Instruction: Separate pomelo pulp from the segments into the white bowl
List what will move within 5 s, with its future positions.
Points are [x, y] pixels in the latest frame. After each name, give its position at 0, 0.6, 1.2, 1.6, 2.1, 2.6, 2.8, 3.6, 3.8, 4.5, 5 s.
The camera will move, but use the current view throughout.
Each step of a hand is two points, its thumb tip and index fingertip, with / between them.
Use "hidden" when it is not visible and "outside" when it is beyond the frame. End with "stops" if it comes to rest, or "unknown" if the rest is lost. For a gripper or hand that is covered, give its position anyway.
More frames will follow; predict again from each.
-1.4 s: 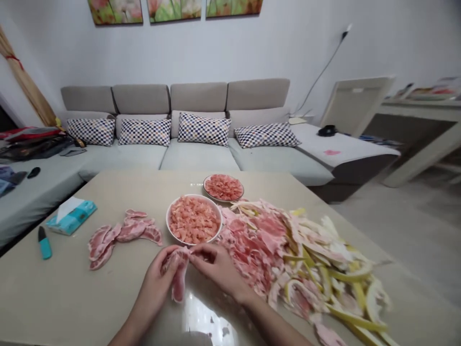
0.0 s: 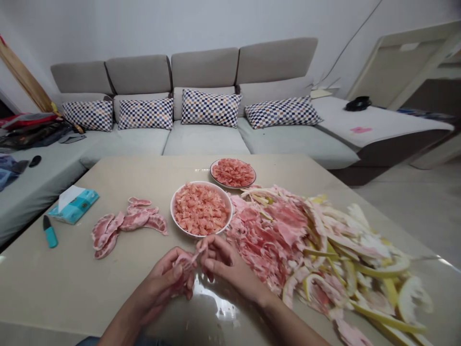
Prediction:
pink pomelo segment: [185, 271] [180, 268] [175, 263] [173, 257] [177, 260] [181, 262] [180, 260] [185, 263] [182, 265] [179, 265] [182, 275]
left hand: [185, 265]/[192, 270] [178, 246]/[193, 252] [172, 245]/[186, 241] [169, 241]/[178, 233] [184, 256]/[185, 240] [179, 252]/[183, 239] [177, 250]/[181, 238] [186, 256]/[188, 258] [184, 256]/[188, 250] [184, 262]/[178, 240] [186, 254]/[191, 248]
right hand: [204, 263]/[202, 252] [213, 246]/[216, 257] [271, 212]/[269, 205] [227, 237]/[223, 240] [186, 276]/[189, 282] [188, 273]/[196, 279] [188, 268]/[189, 275] [192, 274]/[198, 280] [204, 255]/[209, 264] [237, 232]/[239, 244] [202, 273]/[206, 292]

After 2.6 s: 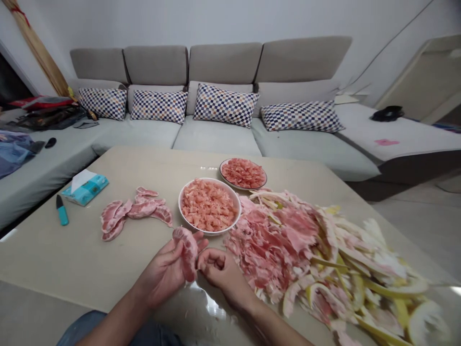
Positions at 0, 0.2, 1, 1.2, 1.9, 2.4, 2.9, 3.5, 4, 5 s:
pink pomelo segment: [187, 253] [187, 252] [192, 254] [189, 256] [186, 255] [188, 266] [192, 260] [193, 261] [188, 255] [194, 263]
left hand: [186, 243]/[191, 232] [183, 241]/[188, 230] [194, 248]/[195, 250] [191, 248]/[195, 242] [191, 253]/[186, 232] [193, 246]/[197, 242] [192, 249]/[195, 235] [199, 262]/[197, 238] [191, 251]/[185, 231] [201, 262]/[197, 239]
right hand: [195, 264]/[201, 271] [195, 260]/[194, 266] [198, 266]/[203, 272] [211, 249]/[215, 258] [248, 231]/[248, 243] [208, 266]/[211, 285] [283, 233]/[281, 236] [204, 253]/[203, 257] [213, 253]/[217, 257] [202, 253]/[201, 259]

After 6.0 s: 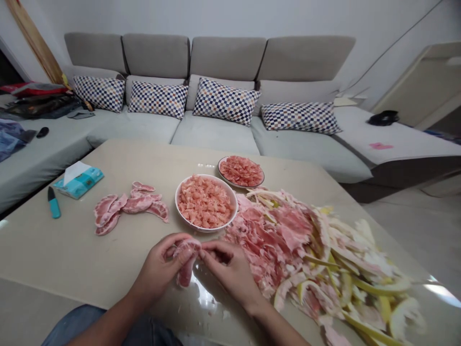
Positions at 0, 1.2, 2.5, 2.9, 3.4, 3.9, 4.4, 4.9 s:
pink pomelo segment: [187, 259] [176, 271] [177, 242] [183, 254] [188, 260] [188, 260] [190, 262] [192, 262]
left hand: [191, 249]/[192, 240] [190, 248]/[201, 260] [172, 231]/[178, 240] [197, 267]/[193, 253] [197, 274]/[197, 239] stops
right hand: [200, 250]/[195, 251] [203, 257]/[212, 263] [248, 234]/[250, 252] [205, 259]/[201, 254] [202, 257]/[198, 259] [202, 259]/[199, 263] [204, 260]/[201, 266] [203, 266]/[202, 267]

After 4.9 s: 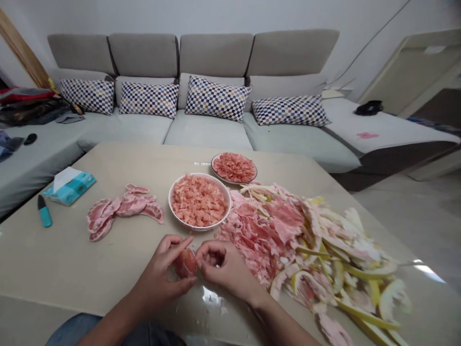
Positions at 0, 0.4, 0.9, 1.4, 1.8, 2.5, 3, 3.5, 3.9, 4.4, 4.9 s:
pink pomelo segment: [186, 262] [190, 257] [191, 260] [185, 252] [183, 256] [181, 257] [182, 254] [182, 262] [181, 258] [181, 260] [181, 262]
left hand: [192, 275]/[193, 238] [191, 266]/[198, 245] [194, 283]/[194, 238] [189, 263]/[189, 238] [186, 262]/[191, 239] [178, 251]/[184, 237] [183, 251]/[185, 237] [182, 251]/[191, 241] [189, 259]/[190, 239] [189, 261]/[190, 245] [185, 254]/[193, 251]
right hand: [196, 266]/[196, 266] [191, 261]/[196, 262] [196, 252]/[199, 257] [187, 253]/[189, 252] [193, 251]/[198, 255] [204, 244]/[208, 250] [187, 256]/[188, 254] [191, 260]/[194, 265] [188, 264]/[193, 267] [200, 259]/[206, 262] [211, 257]/[219, 258]

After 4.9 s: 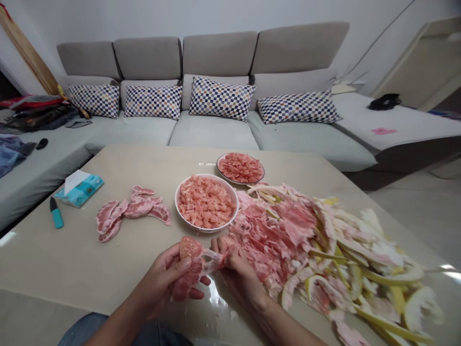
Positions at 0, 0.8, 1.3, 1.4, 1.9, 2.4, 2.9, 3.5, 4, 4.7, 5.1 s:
pink pomelo segment: [189, 264] [186, 261] [186, 255] [187, 255] [180, 258] [185, 259] [189, 263] [175, 238] [171, 220] [196, 207] [194, 207]
left hand: [194, 257]/[201, 253] [190, 255]/[198, 249] [195, 257]/[196, 249] [193, 257]/[194, 250] [185, 252]/[189, 252] [196, 262]/[193, 251] [197, 275]/[188, 245] [186, 245]/[180, 235] [181, 221]/[178, 219] [221, 208]/[213, 204] [211, 206]/[208, 206]
right hand: [219, 260]/[228, 261] [220, 252]/[225, 257] [198, 265]/[194, 248] [202, 256]/[198, 256] [236, 235]/[225, 231] [217, 258]/[204, 263] [199, 261]/[199, 256] [195, 246]/[194, 242] [203, 213]/[199, 210] [215, 201]/[211, 207] [216, 201]/[214, 211]

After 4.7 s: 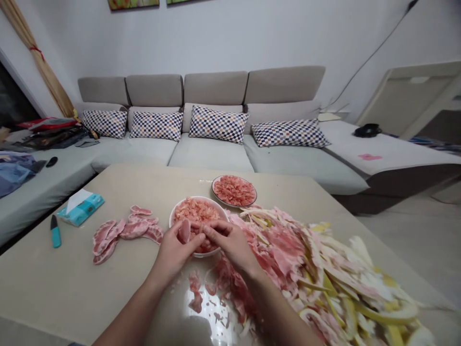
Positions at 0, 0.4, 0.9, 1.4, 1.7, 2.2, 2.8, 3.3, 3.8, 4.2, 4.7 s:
pink pomelo segment: [186, 232] [184, 232] [175, 222] [190, 220] [184, 224] [184, 226] [181, 225] [185, 236] [181, 230] [183, 230] [184, 232]
left hand: [207, 234]/[202, 229] [199, 232]/[198, 231] [194, 222]/[191, 220] [195, 214]/[194, 204] [192, 227]/[185, 211] [198, 232]/[192, 223] [196, 229]/[190, 222] [201, 236]/[195, 234] [196, 229]/[192, 229] [199, 234]/[197, 233] [203, 236]/[200, 235]
right hand: [202, 227]/[200, 232] [203, 227]/[202, 236] [210, 221]/[210, 226] [207, 225]/[203, 222] [198, 236]/[196, 225] [200, 230]/[198, 229] [200, 229]/[197, 224] [205, 233]/[200, 232] [221, 240]/[221, 253] [209, 241]/[205, 226] [203, 227]/[204, 239]

